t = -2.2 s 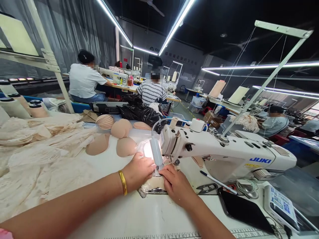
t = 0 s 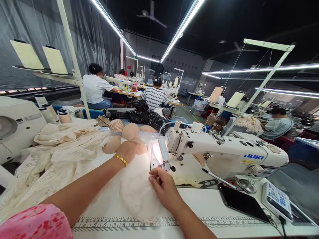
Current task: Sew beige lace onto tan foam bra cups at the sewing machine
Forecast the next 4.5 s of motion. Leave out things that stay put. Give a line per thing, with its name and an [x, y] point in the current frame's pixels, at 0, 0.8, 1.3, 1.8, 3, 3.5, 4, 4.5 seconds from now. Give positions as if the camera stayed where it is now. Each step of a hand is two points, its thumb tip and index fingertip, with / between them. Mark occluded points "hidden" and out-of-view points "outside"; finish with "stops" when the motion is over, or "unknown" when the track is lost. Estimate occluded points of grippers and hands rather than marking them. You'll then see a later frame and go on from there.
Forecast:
beige lace cup piece: [140, 193] [147, 204] [143, 213] [148, 174] [156, 169] [157, 168] [156, 157] [156, 150]
tan bra cup layer: [140, 147] [140, 191] [144, 215] [148, 177] [160, 174] [160, 171] [159, 163] [157, 156]
left hand: [142, 147]/[139, 146] [141, 181]/[135, 182] [144, 205]/[143, 203] [140, 178]/[141, 175] [154, 174]/[160, 179] [158, 168]/[161, 173] [160, 166]/[163, 168] unknown
right hand: [151, 179]/[150, 177] [156, 182]/[156, 174] [160, 192]/[155, 183] [157, 181]/[153, 186] [172, 177]/[164, 175] [171, 174]/[164, 173] stops

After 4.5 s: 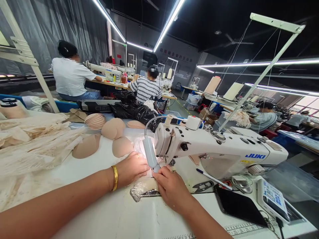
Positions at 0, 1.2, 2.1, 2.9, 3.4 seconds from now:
beige lace cup piece: [142, 151] outside outside [140, 232] outside
tan bra cup layer: [144, 159] outside outside [144, 233] hidden
right hand: [161, 181]/[153, 179] outside/[138, 207] outside/[156, 195] [149, 234]/[164, 192] [154, 216]/[149, 210]

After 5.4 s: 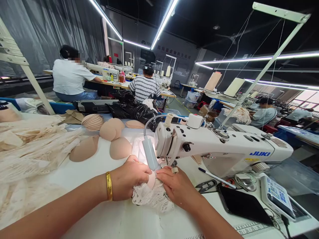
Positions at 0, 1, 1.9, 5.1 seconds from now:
beige lace cup piece: [151, 187] [151, 183] [146, 170] [143, 164]
tan bra cup layer: [149, 178] [146, 170] [142, 170] [142, 164]
left hand: [127, 189]/[135, 189] [136, 183]/[141, 184] [140, 204]/[145, 185] unknown
right hand: [166, 180]/[155, 182] [170, 172]/[161, 170] [169, 174]/[166, 180] [163, 182]/[157, 182]

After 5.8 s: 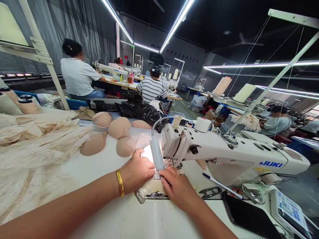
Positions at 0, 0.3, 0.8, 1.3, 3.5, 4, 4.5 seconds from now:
beige lace cup piece: [145, 153] [146, 153] [138, 166] [141, 168] hidden hidden hidden
beige lace cup piece: hidden hidden hidden hidden outside outside [109, 213]
scalloped beige lace piece: hidden hidden hidden hidden [99, 216] outside hidden
black thread snips: [210, 193] [210, 193] [210, 193] [210, 193] [210, 193] [207, 191] [204, 189]
left hand: [150, 171]/[148, 178] [138, 153]/[144, 153] [143, 175]/[143, 183] [151, 172]/[149, 177] [89, 208]/[101, 184] unknown
right hand: [164, 178]/[159, 178] [165, 178]/[159, 177] [165, 178]/[159, 176] [165, 178]/[159, 177] outside outside [208, 189]/[200, 191]

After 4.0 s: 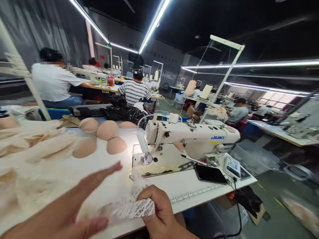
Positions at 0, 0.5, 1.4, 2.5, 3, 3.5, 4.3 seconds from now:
beige lace cup piece: [134, 204] [113, 187] [130, 181] [130, 198] [125, 194] [126, 193] [136, 209]
tan bra cup layer: [85, 147] [85, 147] [85, 147] [85, 147] [88, 147] [108, 161] [109, 229]
scalloped beige lace piece: [109, 200] [90, 232] [77, 177] stops
black thread snips: [185, 168] [183, 167] [169, 173] [184, 169] stops
right hand: [143, 209]/[138, 206] [184, 165]/[180, 168] [171, 172]/[171, 172] [141, 174]/[141, 183] [140, 170]/[139, 179] [142, 168]/[140, 178] [131, 195]/[138, 192]

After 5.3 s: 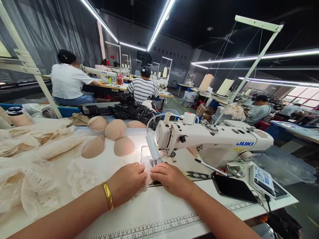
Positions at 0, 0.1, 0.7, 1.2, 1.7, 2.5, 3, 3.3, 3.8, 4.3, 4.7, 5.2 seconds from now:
beige lace cup piece: [144, 178] [147, 175] [151, 178] [150, 174] [143, 164] [145, 161] [133, 192] [135, 205] [140, 205] [141, 211] [142, 208] [150, 216]
tan bra cup layer: [146, 181] [149, 177] [154, 173] [154, 172] [153, 167] [147, 162] [129, 202] [131, 220] [137, 217] [137, 226] [139, 222] hidden
left hand: [140, 177]/[139, 184] [144, 177]/[141, 185] [147, 178]/[151, 182] [150, 173]/[153, 177] [151, 166]/[152, 169] [145, 163]/[149, 163] [127, 200]/[133, 199] [125, 186]/[131, 184] [128, 190]/[131, 183] [137, 196]/[141, 189] [134, 187]/[141, 187] [150, 235]/[157, 235]
right hand: [158, 175]/[149, 179] [160, 176]/[150, 179] [162, 180]/[155, 185] [163, 176]/[155, 175] [164, 170]/[156, 168] [162, 171]/[156, 172] [141, 202]/[143, 182] [145, 218]/[150, 188] [151, 219]/[154, 196] [164, 192]/[165, 197] [154, 206]/[161, 192] [160, 202]/[160, 184]

